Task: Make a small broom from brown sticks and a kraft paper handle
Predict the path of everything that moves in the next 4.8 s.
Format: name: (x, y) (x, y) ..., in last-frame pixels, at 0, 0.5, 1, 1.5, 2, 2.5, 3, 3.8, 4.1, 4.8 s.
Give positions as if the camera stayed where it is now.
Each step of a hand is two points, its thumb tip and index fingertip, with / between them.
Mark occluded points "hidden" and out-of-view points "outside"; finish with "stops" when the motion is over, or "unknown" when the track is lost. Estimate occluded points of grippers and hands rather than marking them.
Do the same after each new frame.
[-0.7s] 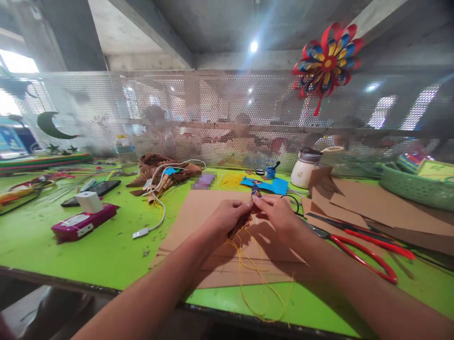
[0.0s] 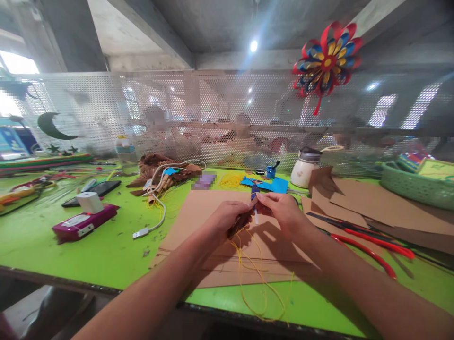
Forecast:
folded brown kraft paper strip: (244, 218) (247, 213) (243, 213) (242, 219) (242, 219) (243, 215) (247, 210) (243, 209) (242, 209) (245, 218)
left hand: (255, 206)/(254, 215) (255, 211)/(254, 215) (248, 208)/(251, 214) (247, 207)/(253, 214) (250, 212)/(251, 218) (246, 210)/(252, 216) (252, 209)/(251, 218) (245, 206)/(248, 215) (243, 206)/(248, 214) (252, 213)/(253, 219)
right hand: (255, 195)/(254, 202) (256, 194)/(256, 203) (258, 190)/(255, 202) (250, 205)/(253, 209) (256, 201)/(254, 206) (253, 197)/(256, 205) (252, 200)/(257, 209) (256, 197)/(256, 204) (258, 192)/(258, 197) (251, 203)/(255, 208)

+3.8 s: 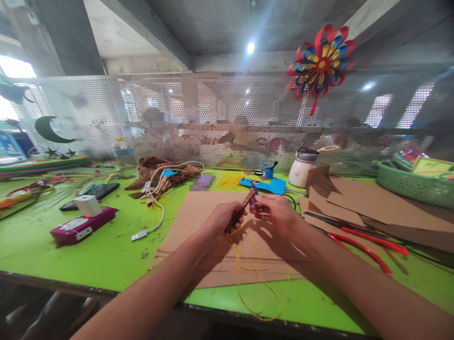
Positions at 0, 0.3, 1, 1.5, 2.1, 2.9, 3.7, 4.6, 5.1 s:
folded brown kraft paper strip: (241, 210) (240, 210) (243, 219) (242, 216) (247, 211) (245, 235) (231, 206) (228, 204) (228, 200)
yellow string: (245, 268) (244, 269) (245, 271) (245, 270) (246, 270) (245, 273) (238, 255) (235, 259) (235, 271)
left hand: (243, 207)/(246, 215) (241, 206)/(246, 215) (249, 214)/(251, 219) (245, 213)/(250, 218) (255, 209)/(255, 217) (254, 212)/(261, 214) (231, 193)/(238, 196) (229, 191)/(236, 195) (226, 187)/(233, 190)
right hand: (253, 198)/(254, 204) (255, 193)/(255, 198) (248, 203)/(252, 208) (251, 196)/(253, 204) (253, 196)/(256, 204) (249, 202)/(250, 206) (265, 181)/(270, 201) outside (222, 236)/(222, 249)

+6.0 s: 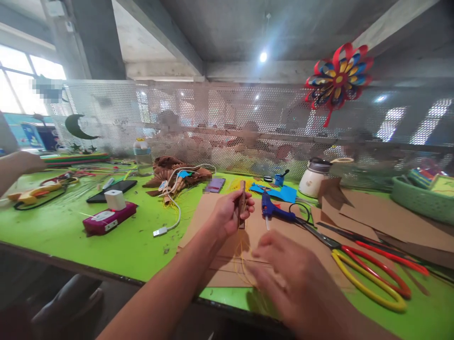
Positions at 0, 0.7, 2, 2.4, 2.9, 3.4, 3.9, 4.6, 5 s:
folded brown kraft paper strip: (242, 206) (250, 215) (252, 218) (253, 218) (251, 214) (248, 211) (251, 209) (258, 204) (258, 205)
yellow string: (244, 264) (253, 272) (255, 273) (255, 274) (255, 274) (254, 274) (259, 273) stops
left hand: (243, 193)/(248, 197) (256, 202)/(263, 207) (260, 205)/(263, 211) (258, 206)/(261, 211) (254, 206)/(259, 208) (249, 202)/(254, 204) (250, 199)/(257, 201) (259, 204)/(266, 206) (261, 204)/(265, 208)
right hand: (254, 262)/(254, 267) (256, 213)/(254, 217) (258, 214)/(257, 222) (257, 214)/(257, 223) (265, 211)/(267, 220) (266, 209)/(271, 218) (251, 220)/(252, 227) (259, 215)/(259, 220) (260, 216)/(256, 218)

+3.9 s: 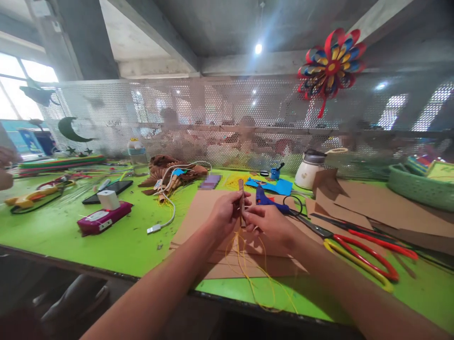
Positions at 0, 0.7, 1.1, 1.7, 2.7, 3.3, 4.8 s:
folded brown kraft paper strip: (242, 203) (248, 198) (248, 199) (243, 198) (238, 192) stops
yellow string: (248, 264) (251, 263) (251, 263) (250, 265) (243, 256) (245, 256) (257, 255)
left hand: (241, 194)/(248, 196) (249, 198)/(256, 200) (251, 198)/(255, 202) (243, 196)/(248, 198) (237, 191)/(242, 191) (236, 189)/(240, 189) (240, 188)/(245, 189)
right hand: (241, 214)/(243, 221) (249, 209)/(249, 213) (249, 210)/(246, 212) (243, 224)/(244, 223) (268, 208)/(264, 203) (272, 205)/(271, 201) (242, 225)/(245, 229)

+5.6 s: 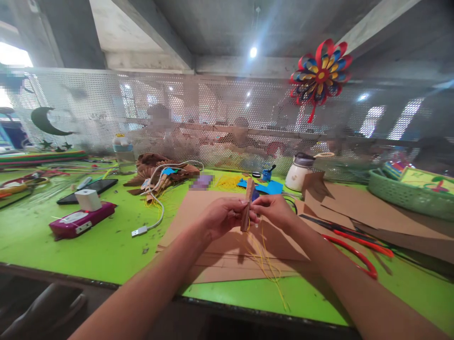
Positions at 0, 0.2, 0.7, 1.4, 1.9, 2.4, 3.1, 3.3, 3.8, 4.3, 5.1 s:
folded brown kraft paper strip: (248, 204) (242, 201) (229, 194) (229, 190) (224, 189) (225, 190) (227, 190) (229, 191) (230, 192) (230, 194) (232, 196)
yellow string: (263, 259) (261, 257) (255, 249) (253, 246) (253, 248) (256, 249) stops
blue hot glue gun: (256, 195) (256, 195) (256, 195) (249, 206) hidden hidden hidden hidden hidden hidden hidden
left hand: (248, 204)/(257, 210) (244, 200)/(250, 205) (229, 192)/(235, 194) (227, 190)/(233, 191) (223, 189)/(228, 189) (224, 191)/(227, 190) (225, 190)/(230, 190) (227, 192)/(232, 193) (228, 193)/(234, 196) (228, 195)/(233, 196) (230, 197)/(236, 200)
right hand: (251, 208)/(250, 211) (256, 208)/(250, 201) (264, 199)/(266, 206) (266, 212)/(258, 202) (269, 198)/(262, 203) (264, 204)/(264, 218) (263, 206)/(262, 217) (263, 205)/(263, 217) (264, 203)/(266, 215) (264, 208)/(269, 221) (267, 206)/(271, 221)

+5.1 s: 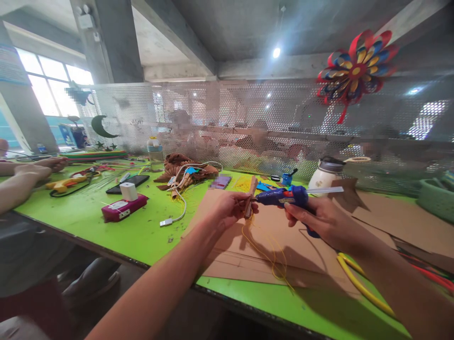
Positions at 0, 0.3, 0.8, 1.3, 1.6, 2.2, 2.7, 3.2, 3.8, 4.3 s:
right hand: (288, 209)/(291, 224) (288, 211)/(292, 226) (289, 207)/(295, 224) (290, 212)/(296, 232) stops

